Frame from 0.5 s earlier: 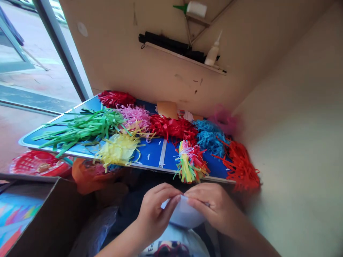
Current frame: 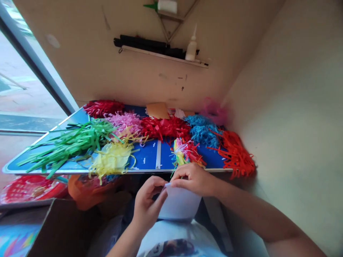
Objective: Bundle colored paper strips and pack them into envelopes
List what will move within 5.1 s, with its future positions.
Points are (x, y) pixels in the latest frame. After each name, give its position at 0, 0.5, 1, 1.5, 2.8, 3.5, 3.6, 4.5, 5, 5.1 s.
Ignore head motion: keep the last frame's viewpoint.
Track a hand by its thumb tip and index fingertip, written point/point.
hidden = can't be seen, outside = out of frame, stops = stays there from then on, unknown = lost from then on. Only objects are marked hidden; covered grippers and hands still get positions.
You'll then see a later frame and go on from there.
white packet with colorful tassel print: (180, 203) (182, 201) (181, 202) (182, 203) (180, 187) (174, 197) (172, 195) (168, 193) (171, 192) (172, 193)
left hand: (166, 189)/(167, 187) (172, 187)/(172, 186) (168, 185)/(169, 185) (168, 185)/(168, 182) (164, 192)/(161, 179) (146, 182)/(151, 168) (154, 183)/(157, 178) (161, 178)/(156, 188) stops
right hand: (170, 184)/(170, 188) (177, 185)/(175, 187) (172, 183)/(170, 185) (172, 182)/(172, 183) (203, 160)/(198, 165) (186, 168)/(188, 176) (183, 169)/(185, 178) (162, 189)/(167, 173) (164, 185)/(168, 171) (165, 184)/(169, 171)

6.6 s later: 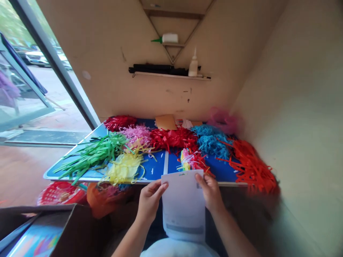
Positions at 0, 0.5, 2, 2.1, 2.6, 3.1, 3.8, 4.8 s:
white packet with colorful tassel print: (184, 204) (183, 205) hidden hidden (191, 226) (198, 223) (193, 214) (188, 204)
tan envelope: (166, 122) (166, 122) (173, 113) (181, 143) (195, 199) (187, 202) (191, 192) (184, 176)
left hand: (167, 183)/(167, 182) (171, 187)/(170, 193) unknown
right hand: (197, 174)/(195, 182) (187, 182)/(195, 193) (178, 107)/(179, 109) (194, 141)/(196, 145) (230, 198)/(228, 190) (188, 189)/(187, 191) (203, 175)/(199, 178) (177, 203)/(176, 205)

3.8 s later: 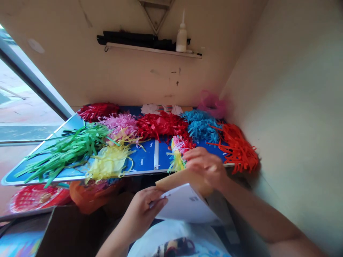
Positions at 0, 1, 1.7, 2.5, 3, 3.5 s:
white packet with colorful tassel print: (185, 204) (179, 194) (181, 194) (166, 192) (158, 155) (146, 164)
tan envelope: (182, 181) (175, 166) (175, 167) (160, 168) (154, 142) (154, 142)
left hand: (168, 197)/(166, 208) (162, 195)/(162, 203) (161, 197)/(159, 205) (140, 184)/(133, 187) (123, 152)/(124, 149) (138, 171)/(143, 158)
right hand: (194, 166)/(190, 169) (168, 195)/(167, 198) (168, 194)/(168, 195) (193, 194)/(197, 180) (170, 177)/(162, 174) (162, 166)/(158, 156)

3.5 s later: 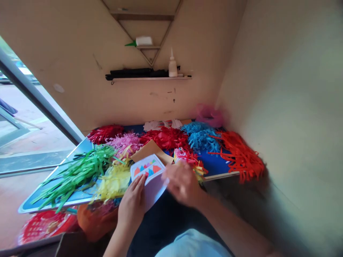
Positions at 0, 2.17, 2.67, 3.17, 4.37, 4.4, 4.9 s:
white packet with colorful tassel print: (150, 178) (186, 180) (198, 211) (193, 218) (183, 197) (183, 196) (184, 193)
left hand: (143, 187)/(147, 173) (189, 203)/(194, 190) (167, 192)/(167, 192) (165, 207)/(166, 205) (174, 191)/(171, 187) (174, 191)/(171, 187) (168, 181)/(165, 174)
right hand: (165, 180)/(160, 170) (183, 201)/(182, 191) unknown

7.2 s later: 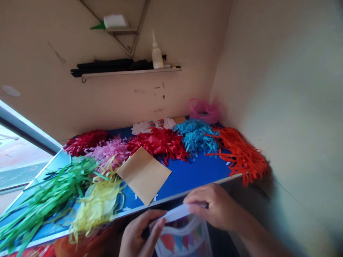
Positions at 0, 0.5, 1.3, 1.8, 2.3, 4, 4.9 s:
white packet with colorful tassel print: (182, 232) (186, 248) (196, 243) (201, 238) (205, 247) (208, 252) (177, 216)
right hand: (186, 210)/(183, 211) (177, 227)/(176, 221) (195, 223)/(193, 189) (202, 226)/(196, 188) (203, 248)/(194, 207) (217, 232)/(208, 215) (169, 182)/(169, 182)

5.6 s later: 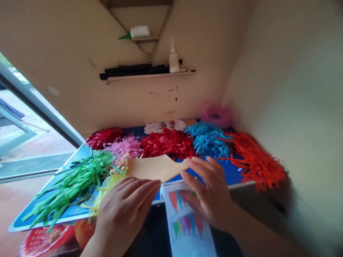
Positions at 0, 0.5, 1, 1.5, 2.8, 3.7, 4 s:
white packet with colorful tassel print: (186, 220) (186, 220) (186, 220) (186, 220) (232, 214) (237, 218) (236, 218)
tan envelope: (155, 169) (196, 236) (198, 241) (201, 234) (237, 163) stops
left hand: (154, 187)/(157, 180) (182, 201)/(178, 193) (179, 192)/(183, 196) (176, 185)/(181, 186) (210, 209)/(222, 201) (211, 219)/(224, 206) (212, 218)/(227, 206)
right hand: (186, 188)/(179, 174) (196, 198)/(193, 194) (198, 200)/(192, 199) (217, 189)/(215, 163) (285, 239)/(268, 201) (236, 210)/(234, 211) (231, 208)/(231, 209)

